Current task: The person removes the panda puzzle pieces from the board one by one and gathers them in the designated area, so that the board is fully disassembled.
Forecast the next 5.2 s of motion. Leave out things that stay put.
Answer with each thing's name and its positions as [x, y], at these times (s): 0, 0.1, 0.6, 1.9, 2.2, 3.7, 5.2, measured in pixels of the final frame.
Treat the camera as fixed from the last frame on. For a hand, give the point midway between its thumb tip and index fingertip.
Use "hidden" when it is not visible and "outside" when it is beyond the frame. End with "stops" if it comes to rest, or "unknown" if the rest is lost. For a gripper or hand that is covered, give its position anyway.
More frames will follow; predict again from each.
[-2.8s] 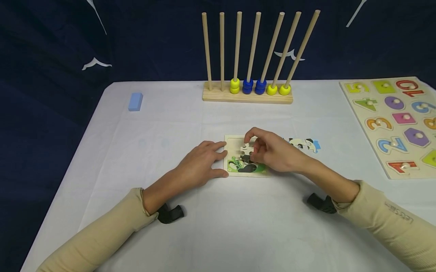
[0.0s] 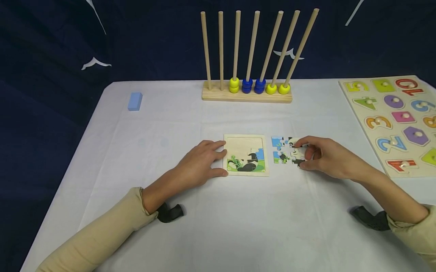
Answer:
blue puzzle piece with black panda arm: [256, 155] [256, 155] [256, 155] [256, 155] [257, 155] [257, 153] [304, 152]
right hand: [301, 158] [301, 158] [289, 158] [258, 159] [258, 158] [259, 155] [306, 155]

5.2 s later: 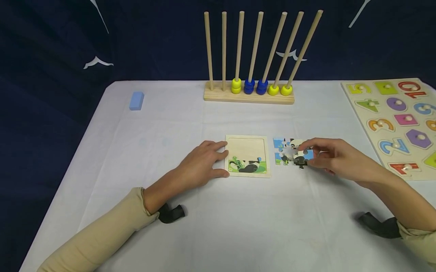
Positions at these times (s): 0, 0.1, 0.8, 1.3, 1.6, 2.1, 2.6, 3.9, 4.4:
blue puzzle piece with black panda arm: [306, 154] [312, 155] [318, 159] stops
right hand: [308, 156] [315, 157] [322, 161] [321, 161] [319, 161] [320, 160] [306, 160] [243, 164] [242, 165]

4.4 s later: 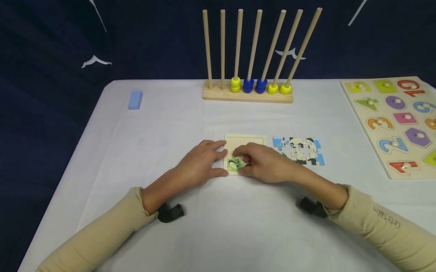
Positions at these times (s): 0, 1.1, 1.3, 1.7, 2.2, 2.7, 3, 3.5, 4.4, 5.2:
green corner puzzle piece with panda foot: [234, 164] [233, 164] [234, 164] [234, 164] [244, 162] [268, 166] [280, 169] [283, 172] [283, 174] [283, 176]
right hand: [242, 165] [240, 162] [241, 161] [243, 161] [253, 158] [276, 161] [287, 165] [290, 167] [289, 168] [285, 166]

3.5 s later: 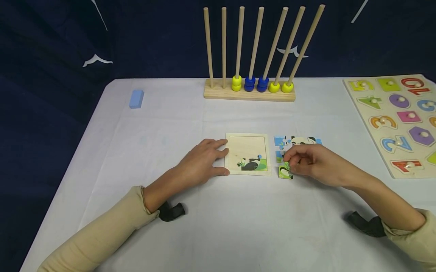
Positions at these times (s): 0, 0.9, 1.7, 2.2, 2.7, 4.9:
right hand: [292, 167] [290, 167] [286, 165] [266, 161] [251, 160] [251, 165]

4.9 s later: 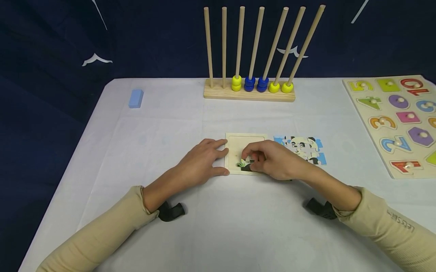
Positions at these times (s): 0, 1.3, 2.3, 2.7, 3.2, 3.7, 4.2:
black panda belly puzzle piece with leaves: [247, 164] [285, 169] [304, 175] stops
right hand: [251, 165] [291, 166] [309, 174] [308, 175] [310, 173] [310, 169] [291, 166]

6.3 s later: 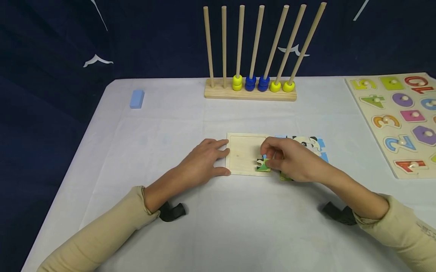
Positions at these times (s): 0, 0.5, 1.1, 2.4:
green and blue corner puzzle piece: [264, 165] [278, 165] [325, 172] [327, 174]
right hand: [269, 162] [283, 160] [329, 165] [331, 172]

